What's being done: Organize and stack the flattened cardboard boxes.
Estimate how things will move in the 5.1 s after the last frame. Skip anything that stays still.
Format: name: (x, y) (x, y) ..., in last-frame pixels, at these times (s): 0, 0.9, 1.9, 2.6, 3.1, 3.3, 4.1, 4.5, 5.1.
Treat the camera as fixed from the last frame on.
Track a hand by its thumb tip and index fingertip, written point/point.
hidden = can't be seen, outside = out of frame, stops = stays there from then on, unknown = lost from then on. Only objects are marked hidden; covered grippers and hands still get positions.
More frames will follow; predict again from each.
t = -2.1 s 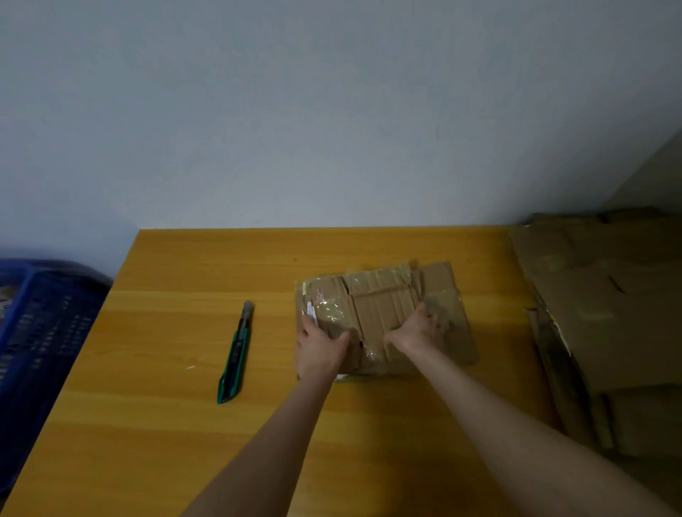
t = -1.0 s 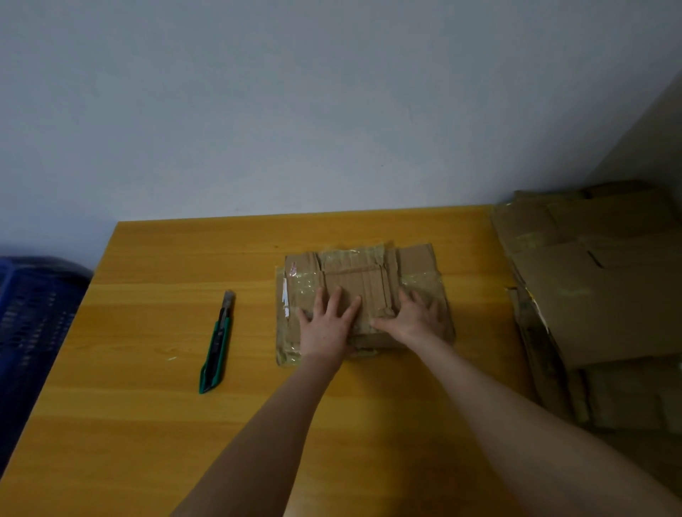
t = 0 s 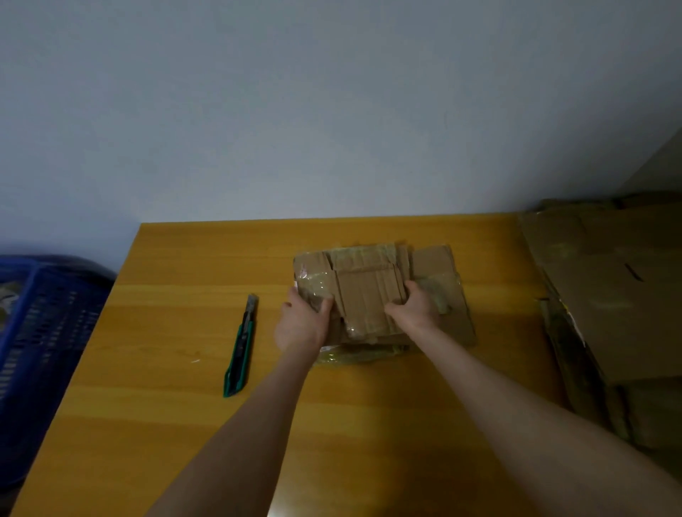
small taped flattened box: (352, 293) (356, 287) (395, 314) (395, 314) hidden hidden hidden hidden hidden
plain brown flattened box: (618, 314) (618, 314) outside (424, 255) (351, 293) stops
flattened box with small barcode sticker: (602, 232) (602, 232) (602, 232) (602, 232) (602, 232) (602, 232) (648, 248) (678, 232) outside
left hand: (329, 296)/(290, 287) (381, 341)/(366, 268) (638, 279)/(608, 290) (345, 230)/(322, 214) (371, 312)/(356, 265) (370, 313)/(357, 267) (598, 267)/(558, 270) (570, 236)/(556, 243) (640, 307)/(596, 294)
right hand: (385, 304)/(405, 281) (403, 298)/(416, 277) (665, 291)/(659, 274) (477, 252)/(499, 230) (397, 282)/(424, 264) (395, 284)/(425, 263) (637, 282)/(654, 261) (653, 280)/(677, 262) outside

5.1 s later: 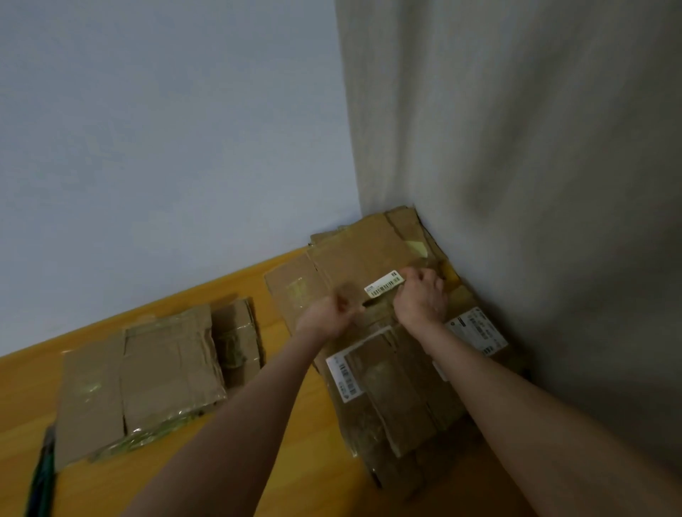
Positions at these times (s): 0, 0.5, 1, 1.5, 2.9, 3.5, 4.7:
flattened box with small barcode sticker: (343, 272) (342, 282) (342, 282) (324, 236) hidden hidden hidden
taped flattened box with torn white label: (432, 368) (432, 361) (381, 327) (349, 279) (384, 355) (352, 349) (166, 370)
flattened box with red-stamped label: (357, 389) (357, 389) (357, 389) (357, 389) (388, 423) (382, 412) hidden
left hand: (363, 306)/(345, 303) (393, 371)/(364, 348) (328, 298)/(317, 296) (285, 264)/(263, 266) (333, 370)/(317, 373) (297, 359)/(272, 362) (143, 393)/(131, 358)
right hand: (402, 285)/(404, 267) (414, 302)/(430, 276) (406, 299)/(437, 276) (372, 262)/(403, 234) (412, 353)/(457, 325) (379, 335)/(421, 313) (182, 353)/(228, 322)

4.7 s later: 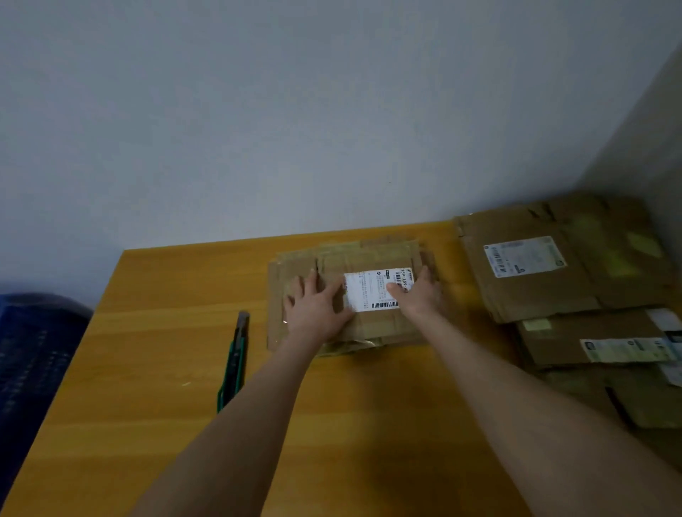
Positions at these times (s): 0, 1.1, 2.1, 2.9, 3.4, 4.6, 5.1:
large flattened box with white-and-green label: (554, 256) (554, 260) (576, 219) (591, 278) (596, 356) (604, 420) (584, 390)
left hand: (354, 305)/(340, 271) (454, 279)/(449, 251) (547, 259)/(543, 256) (567, 316)/(541, 300) (564, 371)/(533, 334) (582, 407)/(573, 421) (586, 366)/(545, 359)
right hand: (388, 280)/(428, 265) (494, 296)/(526, 266) outside outside outside outside (681, 368)/outside

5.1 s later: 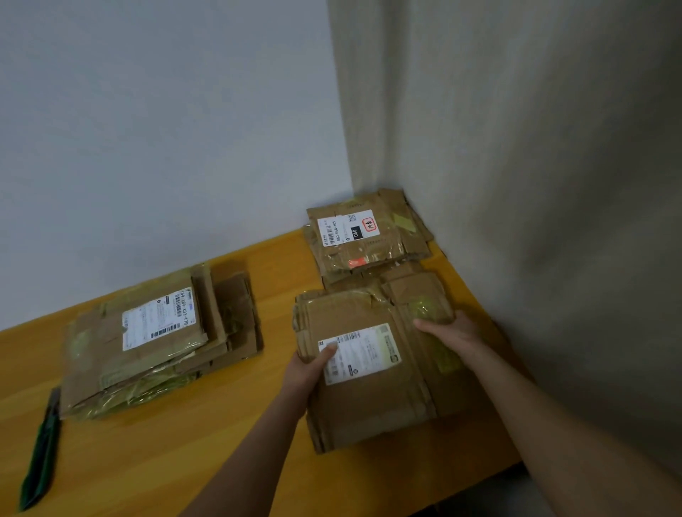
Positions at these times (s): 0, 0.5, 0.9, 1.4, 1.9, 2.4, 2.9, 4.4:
large flattened box with white-and-green label: (384, 357) (397, 335) (401, 330) (413, 312) (412, 308) (410, 322) (409, 327) (411, 315)
left hand: (337, 344)/(325, 345) (343, 325)/(317, 325) (342, 332)/(316, 330) (408, 399)/(382, 321) (406, 386)/(394, 325) (355, 319)/(317, 306) (365, 332)/(327, 324) (361, 248)/(346, 230)
right hand: (410, 322)/(453, 314) (361, 365)/(362, 299) (382, 427)/(342, 356) (424, 389)/(394, 308) (425, 378)/(398, 304) (416, 379)/(396, 322) (399, 378)/(384, 315) (373, 255)/(371, 226)

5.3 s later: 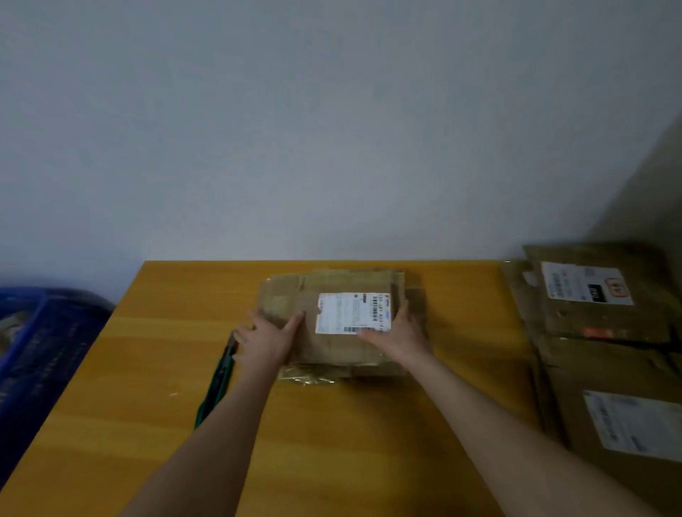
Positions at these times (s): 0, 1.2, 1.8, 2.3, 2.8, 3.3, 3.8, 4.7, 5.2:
flattened box with yellow-and-white corner label: (416, 314) (416, 314) (416, 314) (416, 314) (416, 314) (416, 314) (416, 314) (416, 314) (379, 340)
plain brown flattened box: hidden (354, 249) (457, 266) (525, 278) (512, 276) (519, 287) (519, 287) (519, 287) hidden
taped flattened box with torn white label: (332, 318) (442, 261) (629, 291) (611, 290) (601, 290) (606, 279) stops
left hand: (302, 312)/(251, 313) (390, 260)/(371, 265) (600, 299)/(533, 249) (584, 349)/(610, 280) (585, 341)/(593, 275) (665, 420)/(634, 338) outside/(677, 482) (485, 406)/(461, 359) (295, 317)/(265, 328)
right hand: (355, 331)/(406, 298) (497, 277)/(518, 269) (618, 359)/(639, 280) (610, 346)/(626, 274) (595, 330)/(610, 274) (640, 366)/(660, 304) outside/(679, 463) (509, 390)/(520, 348) (362, 340)/(418, 320)

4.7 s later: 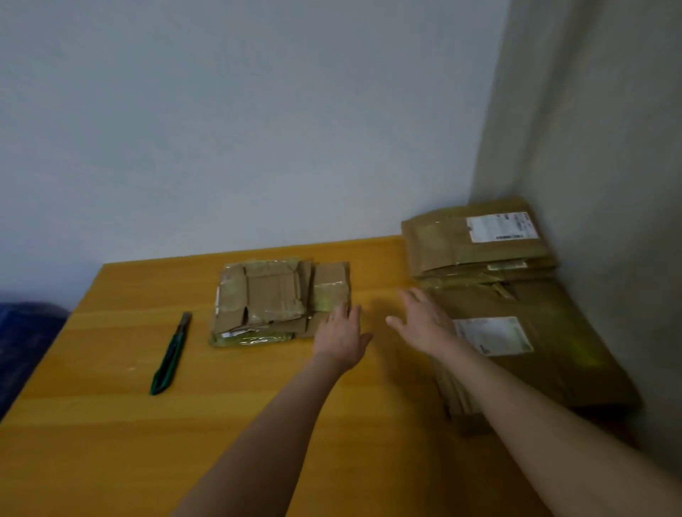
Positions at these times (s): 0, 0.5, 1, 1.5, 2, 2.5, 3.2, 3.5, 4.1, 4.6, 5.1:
small taped flattened box: (261, 296) (260, 295) (276, 270) (418, 281) (496, 322) (503, 313) (501, 308) (503, 300) (509, 309) stops
flattened box with yellow-and-white corner label: (314, 304) (313, 307) (291, 304) (406, 320) (480, 364) (479, 363) (477, 357) (477, 357) (477, 357) (477, 357) (469, 358)
left hand: (371, 328)/(357, 299) (234, 290)/(213, 307) (242, 268)/(223, 277) (367, 281)/(338, 291) (463, 322)/(408, 298) (499, 331)/(437, 293) (494, 315)/(440, 294) (478, 302)/(446, 296) (500, 368)/(461, 309) (467, 402)/(449, 326) (444, 347)/(429, 356)
right hand: (386, 313)/(399, 285) (290, 302)/(339, 284) (305, 275)/(352, 250) (455, 290)/(506, 253) (501, 391)/(503, 311) (506, 379)/(513, 307) (515, 323)/(538, 295) (508, 314)/(543, 292) (479, 389)/(478, 311) (475, 405)/(479, 320) (485, 347)/(503, 308)

